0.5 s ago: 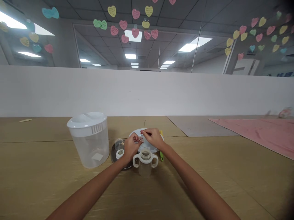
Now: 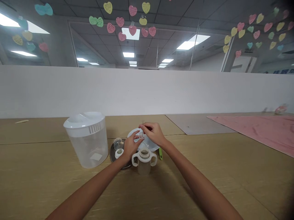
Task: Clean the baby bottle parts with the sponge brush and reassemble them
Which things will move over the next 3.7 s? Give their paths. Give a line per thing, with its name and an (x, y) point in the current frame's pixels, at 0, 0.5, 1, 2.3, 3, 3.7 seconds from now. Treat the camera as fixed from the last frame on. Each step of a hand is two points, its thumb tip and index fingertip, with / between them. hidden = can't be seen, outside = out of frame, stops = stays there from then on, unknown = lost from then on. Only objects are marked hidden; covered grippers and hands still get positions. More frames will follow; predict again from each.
left hand: (143, 138)/(141, 131) (142, 137)/(143, 141) (142, 137)/(143, 141) (143, 137)/(145, 139) (144, 137)/(145, 138) (142, 137)/(143, 141)
right hand: (141, 125)/(141, 132) (142, 127)/(141, 131) (141, 129)/(143, 136) (139, 130)/(139, 130) (140, 129)/(142, 131) (141, 132)/(144, 136)

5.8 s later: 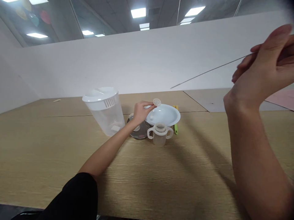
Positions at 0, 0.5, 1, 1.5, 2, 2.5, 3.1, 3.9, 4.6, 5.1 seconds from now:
thin wire straw brush: (172, 101) (170, 109) (168, 114) (169, 117) (169, 117) hidden hidden hidden hidden hidden
clear straw with round disc: (156, 104) (155, 100) (160, 107) (163, 106) (164, 107) (162, 115) (162, 114) (162, 104) (159, 121) (158, 123)
left hand: (156, 106)/(157, 105) (157, 102)/(157, 104) (163, 109)/(163, 109) (164, 108)/(165, 111) (163, 133)/(165, 125) (163, 132)/(162, 124) (162, 126)/(160, 125) (163, 127)/(161, 125) (149, 136)/(152, 121) (137, 126)/(135, 119)

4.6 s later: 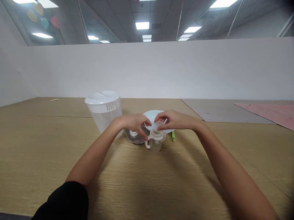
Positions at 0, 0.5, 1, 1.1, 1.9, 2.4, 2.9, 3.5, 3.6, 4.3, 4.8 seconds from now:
white screw collar ring: (133, 133) (134, 133) (134, 133) (134, 133) (134, 134) (134, 132) (152, 112) (170, 112) (171, 112) (169, 112) (165, 123)
clear silicone nipple: hidden (134, 129) (134, 129) (134, 129) (134, 129) (134, 129) (151, 108) (168, 111) (168, 111) (166, 111) (161, 116)
left hand: (148, 142)/(151, 127) (137, 131)/(135, 124) (136, 131)/(132, 127) (137, 131)/(133, 127) (137, 134)/(137, 129) (134, 131)/(134, 129) (141, 114)/(144, 113) (163, 107)/(162, 111) (163, 107)/(162, 112) (160, 113)/(161, 111) (159, 135)/(158, 126)
right hand: (158, 130)/(155, 126) (157, 135)/(154, 128) (156, 135)/(151, 127) (157, 135)/(150, 129) (156, 134)/(151, 126) (157, 133)/(151, 126) (152, 125)/(147, 106) (163, 120)/(153, 110) (164, 121)/(154, 113) (160, 115)/(159, 115) (156, 119)/(164, 124)

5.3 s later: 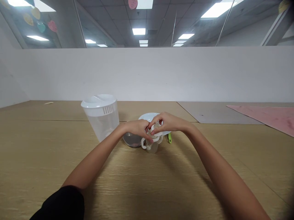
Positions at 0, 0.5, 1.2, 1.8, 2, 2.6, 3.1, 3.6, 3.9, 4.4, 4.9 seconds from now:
white screw collar ring: (156, 131) (155, 133) (155, 135) stops
clear dome bottle cap: hidden hidden hidden hidden hidden hidden hidden hidden (130, 118) (128, 121) (154, 114)
left hand: (154, 144)/(148, 136) (155, 144)/(148, 135) (155, 144)/(151, 134) (154, 144)/(150, 135) (154, 143)/(147, 133) (155, 144)/(149, 135) (155, 144)/(150, 135) (147, 144)/(149, 132) (134, 121)/(133, 118) (128, 125)/(129, 125) (153, 119)/(160, 101)
right hand: (153, 134)/(149, 131) (151, 134)/(153, 131) (150, 133)/(157, 130) (154, 129)/(156, 129) (152, 128)/(158, 129) (152, 137)/(160, 133) (152, 138)/(160, 132) (151, 136)/(158, 132) (152, 135)/(156, 131) (153, 134)/(155, 128) (152, 123)/(148, 102)

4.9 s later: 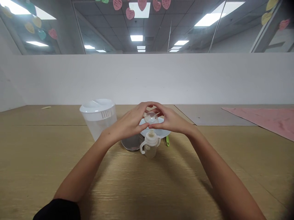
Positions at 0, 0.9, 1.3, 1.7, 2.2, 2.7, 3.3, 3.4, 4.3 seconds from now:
white screw collar ring: (151, 139) (151, 139) (151, 139) (151, 139) (151, 139) (154, 138) (155, 139) (155, 138) (158, 113)
clear silicone nipple: (151, 133) (151, 133) (151, 133) (151, 133) (151, 133) (155, 132) (155, 131) (155, 133) (161, 108)
clear dome bottle cap: (151, 118) (152, 131) (153, 131) (155, 131) (157, 126) hidden hidden hidden hidden
left hand: (151, 123)/(156, 105) (149, 146)/(155, 126) (149, 148)/(154, 130) (152, 150)/(148, 140) (152, 150)/(152, 139) (152, 150)/(151, 139) (152, 150)/(151, 139) (152, 150)/(150, 139) (159, 120)/(161, 111)
right hand: (150, 127)/(145, 106) (152, 139)/(146, 130) (152, 140)/(148, 131) (153, 139)/(149, 131) (158, 126)/(159, 120) (150, 126)/(156, 132) (153, 136)/(153, 131) (151, 131)/(156, 131) (165, 107)/(161, 105)

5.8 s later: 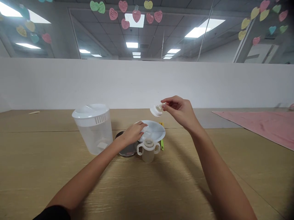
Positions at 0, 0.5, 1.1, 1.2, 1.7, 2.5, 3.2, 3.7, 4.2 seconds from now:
white screw collar ring: (156, 111) (154, 113) (149, 121) (149, 120) (148, 121) (140, 129) (140, 133) stops
clear silicone nipple: (160, 108) (157, 110) (152, 117) (152, 117) (153, 117) (155, 125) (154, 131) stops
left hand: (144, 132)/(148, 126) (144, 134)/(151, 123) (153, 126)/(153, 114) (153, 125)/(153, 115) (153, 125)/(155, 117) (143, 133)/(142, 127) (110, 95)/(110, 93) unknown
right hand: (163, 106)/(161, 103) (161, 107)/(158, 105) (153, 115)/(152, 114) (151, 116)/(151, 115) (151, 118)/(147, 118) (155, 127)/(154, 125) (156, 130)/(154, 127) stops

